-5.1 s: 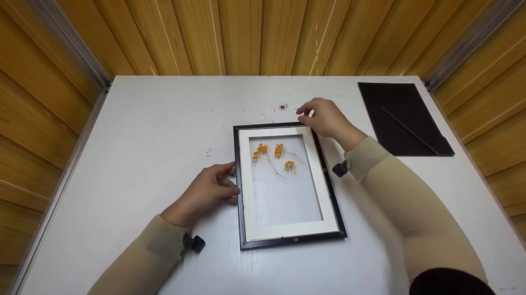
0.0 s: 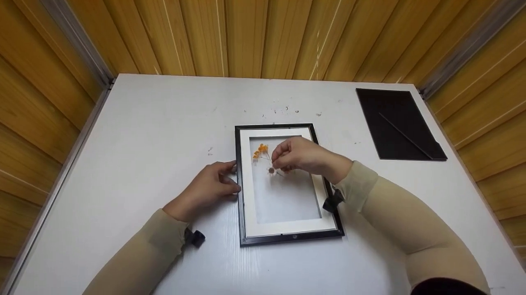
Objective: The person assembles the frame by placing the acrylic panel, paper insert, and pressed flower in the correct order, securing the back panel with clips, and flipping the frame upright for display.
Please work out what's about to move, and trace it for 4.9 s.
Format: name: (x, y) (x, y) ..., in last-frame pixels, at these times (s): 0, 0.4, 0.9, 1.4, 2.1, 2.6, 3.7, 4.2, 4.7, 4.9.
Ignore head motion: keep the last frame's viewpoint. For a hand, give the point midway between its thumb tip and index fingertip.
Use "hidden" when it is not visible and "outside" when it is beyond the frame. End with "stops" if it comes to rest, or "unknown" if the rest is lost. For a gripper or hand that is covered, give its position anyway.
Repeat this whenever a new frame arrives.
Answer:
small pink pressed flower: (272, 170) (273, 196) stops
black back panel with stand: (398, 122) (398, 122) (398, 122) (398, 122) (398, 122) (401, 124) (398, 121) (391, 121) (385, 121) hidden
right hand: (278, 168) (278, 194) (287, 183) (373, 133) (437, 147) (438, 153) (436, 139) unknown

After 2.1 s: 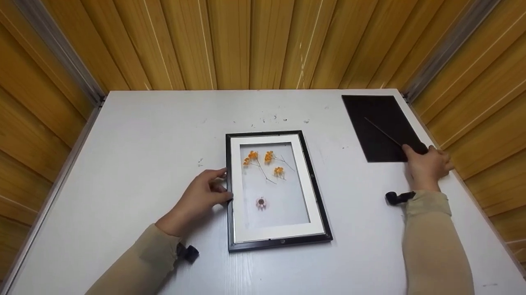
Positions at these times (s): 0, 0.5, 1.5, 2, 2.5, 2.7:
black back panel with stand: (384, 127) (383, 126) (378, 123) (372, 123) (365, 123) hidden

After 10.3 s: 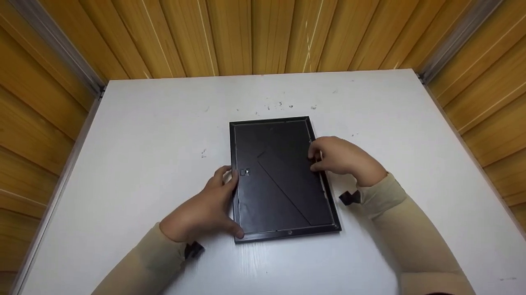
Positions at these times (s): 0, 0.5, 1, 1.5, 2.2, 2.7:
right hand: (317, 166) (315, 148) stops

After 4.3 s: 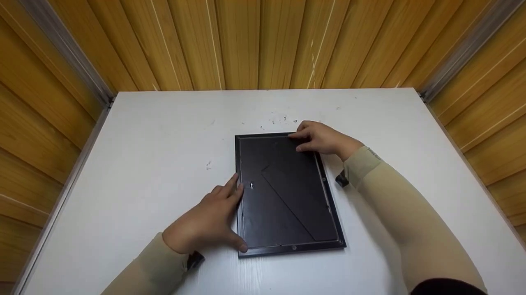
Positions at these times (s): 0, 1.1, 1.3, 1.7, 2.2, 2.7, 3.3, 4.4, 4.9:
left hand: (250, 219) (250, 218) (250, 218) (249, 215) (242, 159) (243, 156) (245, 155) (245, 147) (248, 189)
right hand: (297, 145) (295, 146) (297, 146) (316, 155) (322, 170) stops

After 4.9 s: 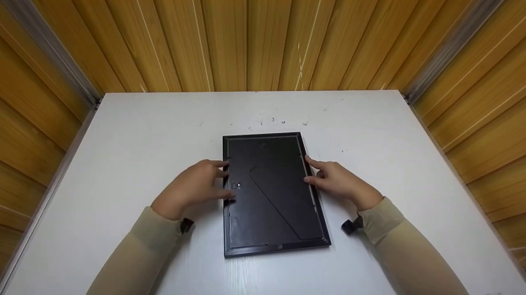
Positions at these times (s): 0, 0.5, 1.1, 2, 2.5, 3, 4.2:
left hand: (236, 189) (232, 200) (234, 197) (237, 195) (238, 199) (235, 209) unknown

